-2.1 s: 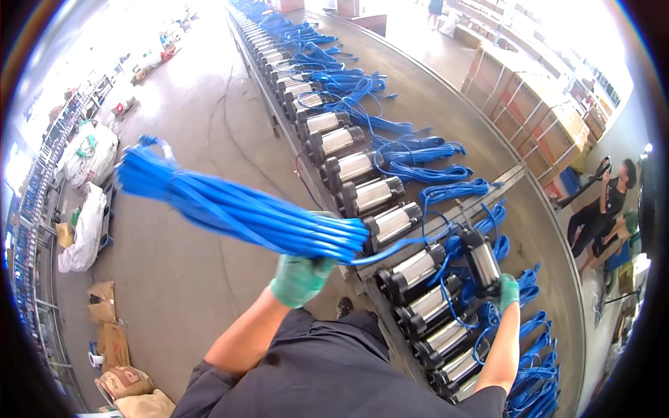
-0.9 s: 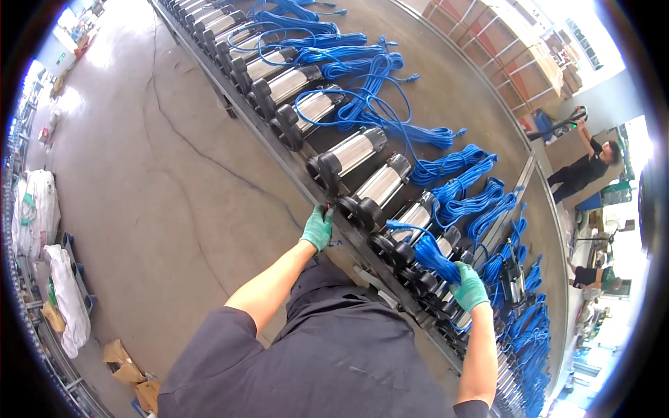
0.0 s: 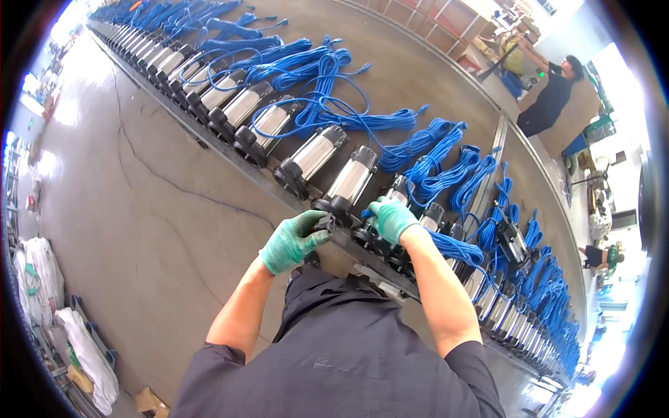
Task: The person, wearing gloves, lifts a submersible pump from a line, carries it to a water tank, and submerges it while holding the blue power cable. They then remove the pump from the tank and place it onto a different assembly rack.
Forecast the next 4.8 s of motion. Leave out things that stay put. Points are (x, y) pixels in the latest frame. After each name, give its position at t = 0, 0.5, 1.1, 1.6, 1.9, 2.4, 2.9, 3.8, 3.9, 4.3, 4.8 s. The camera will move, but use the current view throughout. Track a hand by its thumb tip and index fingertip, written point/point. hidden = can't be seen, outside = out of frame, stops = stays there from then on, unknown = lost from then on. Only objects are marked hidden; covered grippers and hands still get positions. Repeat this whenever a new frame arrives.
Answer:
bundled blue power cable: (439, 245) (455, 251) (456, 252) (442, 244) (445, 243) (426, 231) (415, 222) (424, 226) (421, 224) (424, 226) (430, 230)
black power socket on a cord: (324, 223) (382, 218) (392, 222) hidden hidden hidden hidden hidden hidden hidden hidden
left hand: (329, 238)/(329, 216) (388, 231)/(387, 217) (406, 212)/(391, 211) (385, 199)/(371, 196) (396, 200)/(380, 202) (392, 202)/(381, 197) (382, 195)/(375, 185) (395, 204)/(389, 186) (390, 202)/(385, 185) (388, 203)/(387, 193) (395, 209)/(394, 199)
right hand: (373, 221)/(372, 210) (399, 233)/(398, 212) (384, 240)/(395, 215) (385, 218)/(390, 205) (390, 216)/(393, 203) (493, 285)/(501, 277) (471, 306)/(475, 303) (476, 298)/(476, 299) stops

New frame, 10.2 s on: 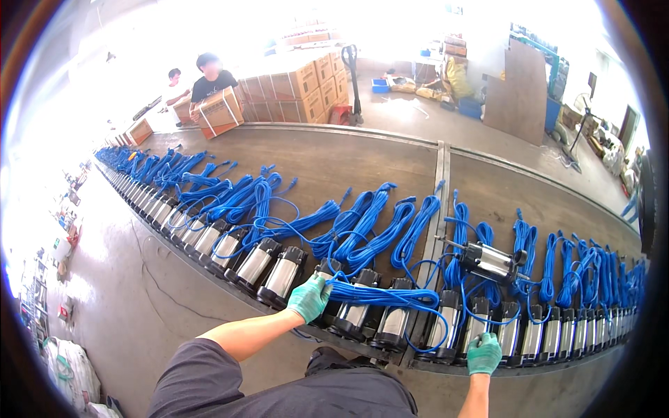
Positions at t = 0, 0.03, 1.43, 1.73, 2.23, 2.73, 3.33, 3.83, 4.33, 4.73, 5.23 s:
black power socket on a cord: hidden hidden hidden hidden (294, 296) (268, 306) (259, 317) (278, 307) (275, 308) (269, 318) hidden
left hand: (331, 286)/(323, 286) (331, 286)/(323, 286) (330, 285)/(323, 282) (327, 299)/(319, 299) (298, 292)/(300, 281) (264, 297)/(279, 290) (249, 327)/(254, 331) (271, 313)/(272, 312) (274, 310)/(274, 309) (270, 320)/(271, 310) (312, 316)/(307, 314)
right hand: (479, 338)/(481, 338) (479, 338)/(481, 338) (487, 336)/(489, 337) (408, 316)/(405, 302) (323, 290)/(324, 279) (271, 333)/(262, 316) (262, 308)/(259, 295) (279, 301)/(287, 292) (277, 304)/(282, 286) (343, 341)/(350, 329) (441, 405)/(443, 398)

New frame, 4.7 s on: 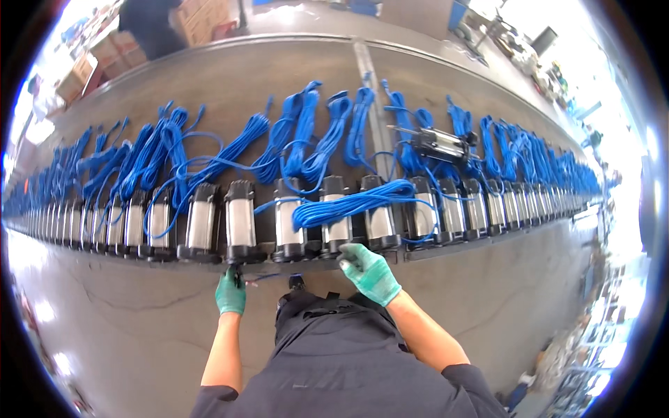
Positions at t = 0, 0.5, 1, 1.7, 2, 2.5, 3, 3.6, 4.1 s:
steel and black submersible pump: (443, 144) (443, 144) (443, 144) (432, 147) (468, 150) (544, 264) (488, 345) (525, 322) (545, 308)
bundled blue power cable: (353, 204) (353, 204) (341, 195) (341, 167) (326, 165) (560, 167) (551, 249) (571, 272) (582, 256)
left hand: (241, 277)/(235, 265) (298, 252)/(291, 253) (354, 210)/(337, 185) (345, 191)/(328, 175) (328, 162)/(309, 136) (563, 159)/(546, 137) (555, 256)/(548, 247) (573, 273)/(576, 274) (582, 258)/(582, 255)
right hand: (343, 264)/(343, 248) (445, 287)/(443, 280) (476, 271)/(473, 269) (459, 141)/(455, 136) (495, 154)/(489, 152) (554, 292)/(552, 286) (495, 348)/(493, 349) (541, 293)/(539, 294) (551, 297)/(549, 297)

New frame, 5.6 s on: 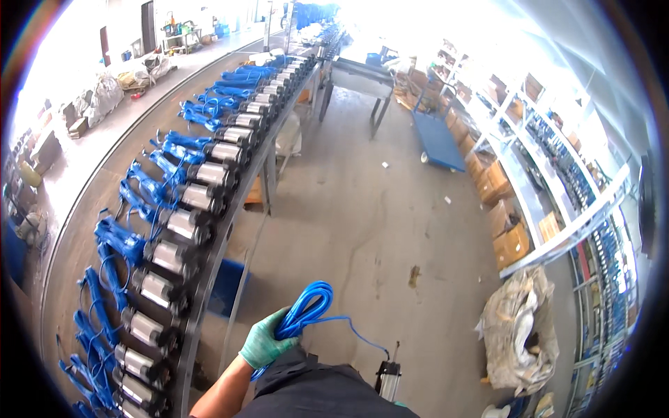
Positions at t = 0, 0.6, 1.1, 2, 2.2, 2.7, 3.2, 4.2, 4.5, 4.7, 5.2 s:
steel and black submersible pump: (389, 386) (386, 282) (397, 185) (363, 77) (358, 77) (359, 80) (359, 77) (355, 72) stops
bundled blue power cable: (295, 319) (339, 142) (341, 94) (341, 56) (343, 49) (322, 45) (311, 54) (316, 57) stops
metal wrench: hidden hidden hidden hidden hidden hidden (394, 81) (394, 81) (394, 87) (396, 85) (379, 76)
left hand: (301, 340)/(292, 306) (331, 171)/(326, 156) (339, 112)/(333, 109) (340, 66)/(332, 63) (338, 58)/(334, 53) (318, 53)/(322, 53) (318, 66)/(318, 66) (350, 73)/(352, 69) (356, 79)/(357, 74) stops
right hand: (391, 384)/(389, 386) (393, 283)/(392, 286) (409, 188)/(408, 190) (374, 77)/(373, 78) (368, 75)/(367, 77) (370, 77)/(370, 79) (371, 75)/(370, 76) (392, 92)/(396, 94) (391, 95)/(397, 98) (393, 90)/(397, 93) (377, 83)/(375, 82)

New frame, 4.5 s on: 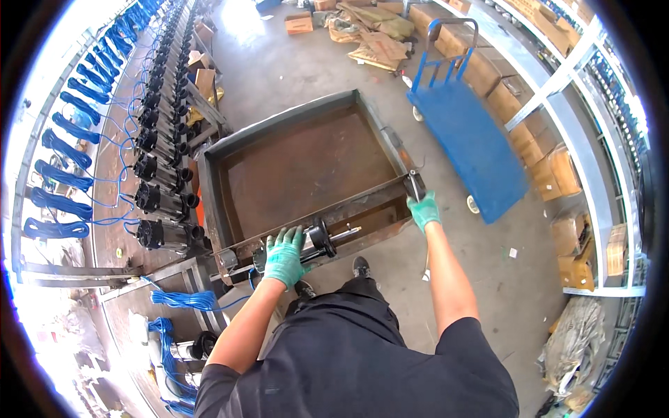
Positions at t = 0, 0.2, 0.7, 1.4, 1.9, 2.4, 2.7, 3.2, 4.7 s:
steel and black submersible pump: (297, 247) (302, 244) (298, 247) (298, 249) (295, 249) (267, 234) (256, 181) (299, 186) (302, 204)
metal wrench: (415, 189) (421, 184) (378, 241) (378, 243) (424, 206) (422, 204) (422, 201) stops
left hand: (315, 264)/(300, 226) (326, 258)/(310, 219) (322, 261)/(307, 224) (323, 262)/(307, 224) (328, 235)/(323, 236) (237, 215)/(232, 226) (234, 161)/(224, 169) (290, 179)/(283, 180) (303, 207)/(297, 209)
right hand: (410, 199)/(425, 191) (409, 178)/(420, 175) (372, 223)/(366, 228) (369, 225)/(364, 224) (415, 181)/(419, 177) (410, 178)/(419, 175) (378, 162)/(384, 162) (370, 167)/(377, 175) (370, 169)/(373, 175)

